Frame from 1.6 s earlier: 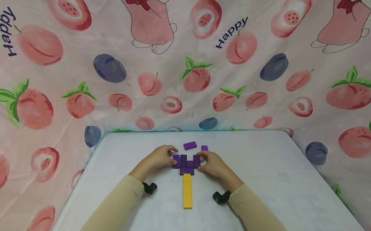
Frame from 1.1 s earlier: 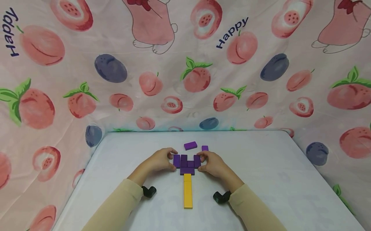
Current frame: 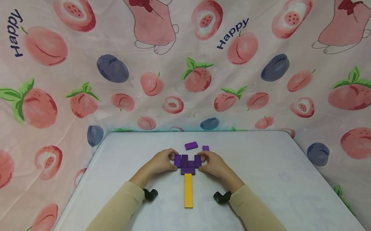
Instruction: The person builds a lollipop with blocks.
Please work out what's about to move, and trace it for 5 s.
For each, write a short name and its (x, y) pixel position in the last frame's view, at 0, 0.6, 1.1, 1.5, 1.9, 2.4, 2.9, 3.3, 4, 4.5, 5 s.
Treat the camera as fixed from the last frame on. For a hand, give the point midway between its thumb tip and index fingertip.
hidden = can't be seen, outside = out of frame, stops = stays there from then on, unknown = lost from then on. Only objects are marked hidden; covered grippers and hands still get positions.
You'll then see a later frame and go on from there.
right hand: (199, 162) (198, 161) (198, 161) (198, 161) (199, 161) (200, 161) (202, 159) (205, 156) (208, 151) stops

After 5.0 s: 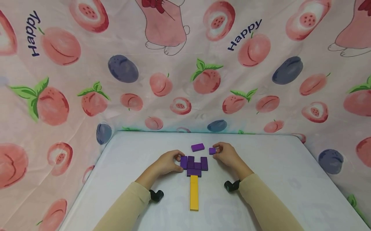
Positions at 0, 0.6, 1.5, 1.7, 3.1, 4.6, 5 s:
small purple square block: (212, 151) (213, 152) (208, 153) (207, 153) (198, 157) stops
right hand: (214, 151) (214, 152) (210, 154) (209, 154) (200, 158) stops

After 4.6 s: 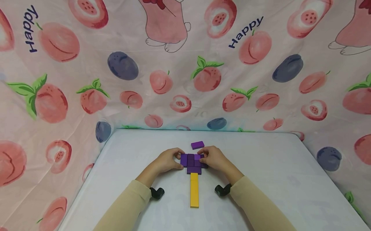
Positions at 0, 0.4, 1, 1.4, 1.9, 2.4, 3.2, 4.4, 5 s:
right hand: (199, 157) (199, 156) (199, 153) (201, 151) (204, 147) (205, 145) (203, 143) (202, 145) (200, 148)

